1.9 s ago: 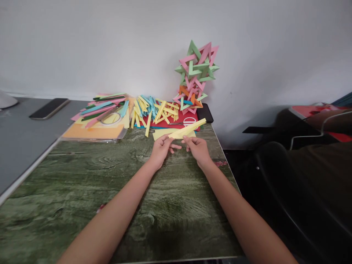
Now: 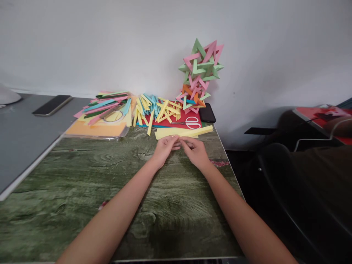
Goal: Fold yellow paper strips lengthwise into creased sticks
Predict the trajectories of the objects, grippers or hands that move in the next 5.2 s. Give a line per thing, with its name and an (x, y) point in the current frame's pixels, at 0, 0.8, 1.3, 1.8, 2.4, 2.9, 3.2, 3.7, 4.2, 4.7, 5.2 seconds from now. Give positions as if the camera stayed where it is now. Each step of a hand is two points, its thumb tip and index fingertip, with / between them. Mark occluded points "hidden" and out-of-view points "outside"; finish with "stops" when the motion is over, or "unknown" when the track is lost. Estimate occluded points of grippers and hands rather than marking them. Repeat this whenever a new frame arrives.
folded yellow paper strip: (195, 132) (198, 133) (201, 130) (200, 131) (199, 130) (197, 130) (196, 129) (200, 130) (190, 162) (191, 159) (191, 158)
left hand: (178, 137)/(181, 139) (181, 139)/(185, 139) (182, 139)/(182, 138) (183, 141)/(184, 140) (183, 143)/(185, 141) (184, 144)/(184, 142) (183, 143)/(183, 139) (183, 140)/(183, 142) stops
right hand: (182, 143)/(178, 141) (183, 139)/(185, 142) (187, 137)/(189, 145) (184, 139)/(187, 144) (185, 138)/(189, 148) (184, 138)/(188, 148) (183, 140)/(187, 147) (185, 139)/(186, 145) (183, 144)/(187, 146) (183, 142)/(182, 134) (185, 139)/(183, 142)

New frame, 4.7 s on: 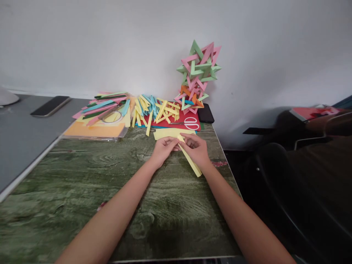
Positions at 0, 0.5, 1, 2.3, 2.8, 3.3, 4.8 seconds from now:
folded yellow paper strip: (190, 159) (189, 158) (189, 162) (185, 161) (189, 162) (183, 161) (181, 164)
right hand: (181, 142)/(180, 134) (184, 139)/(182, 142) (183, 143)/(180, 142) (183, 142)/(180, 140) (183, 142)/(179, 141) (182, 142)/(182, 145) (183, 142)/(182, 142)

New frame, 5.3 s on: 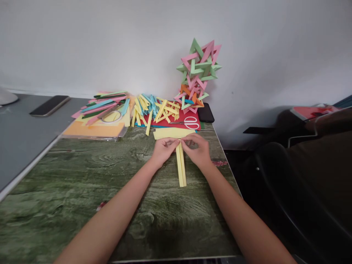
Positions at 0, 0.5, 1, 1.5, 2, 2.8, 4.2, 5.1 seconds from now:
folded yellow paper strip: (181, 164) (176, 164) (177, 164) (176, 163) (177, 163) (174, 163) (177, 157) (179, 145)

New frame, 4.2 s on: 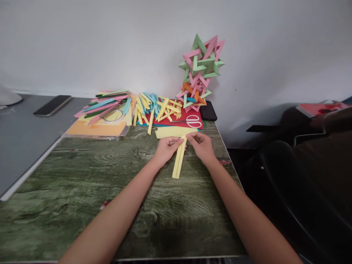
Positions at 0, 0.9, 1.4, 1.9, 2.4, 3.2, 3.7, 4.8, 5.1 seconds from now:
folded yellow paper strip: (179, 156) (181, 144) (191, 134) (191, 133) (193, 134) (192, 133) (191, 134) (192, 131) (195, 131)
left hand: (185, 142)/(186, 141) (183, 140)/(180, 138) (183, 139)/(182, 139) (178, 136)/(183, 135) (181, 138)/(184, 137) (179, 137)/(184, 137) (182, 141)/(185, 134) (181, 139)/(184, 131) (181, 138)/(182, 131)
right hand: (188, 137)/(187, 139) (184, 140)/(184, 142) (193, 133)/(197, 136) (183, 144)/(181, 139) (183, 145)/(180, 144) (183, 140)/(184, 142) (183, 139)/(184, 141) (181, 140)/(183, 141) (184, 138)/(183, 144)

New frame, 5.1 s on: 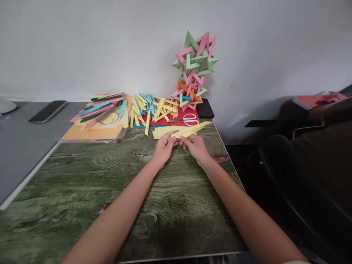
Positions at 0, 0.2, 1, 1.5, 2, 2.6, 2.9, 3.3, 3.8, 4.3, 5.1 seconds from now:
left hand: (178, 137)/(179, 131) (178, 138)/(180, 134) (180, 140)/(181, 133) (177, 138)/(180, 134) (178, 140)/(180, 135) (175, 138)/(179, 136) stops
right hand: (181, 137)/(181, 144) (182, 136)/(183, 144) (180, 139)/(180, 138) (179, 139)/(178, 139) (179, 140)/(177, 139) (178, 142)/(176, 141) (179, 142)/(177, 140) (181, 138)/(184, 139) (185, 134)/(188, 138) (181, 143)/(181, 142) (181, 143)/(178, 140)

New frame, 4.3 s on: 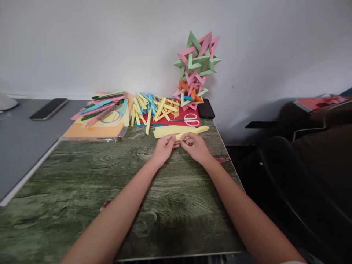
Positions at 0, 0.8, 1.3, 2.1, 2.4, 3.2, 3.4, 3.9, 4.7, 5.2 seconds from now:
folded yellow paper strip: (192, 132) (194, 131) (193, 126) (197, 126) (196, 126) (195, 127) (196, 126) (200, 129) (182, 159) (189, 156)
left hand: (179, 137)/(182, 135) (178, 136)/(182, 137) (179, 137)/(183, 137) (182, 139)/(183, 142) (181, 139)/(182, 142) (184, 141)/(183, 145) (183, 140)/(184, 144) (182, 139)/(182, 143) (179, 137)/(177, 143) (181, 139)/(180, 141)
right hand: (181, 142)/(182, 142) (182, 142)/(178, 140) (185, 136)/(189, 138) (184, 135)/(188, 145) (184, 136)/(188, 144) (183, 136)/(186, 144) (186, 134)/(187, 144) (183, 136)/(185, 145) (178, 145)/(180, 138) (183, 137)/(183, 137)

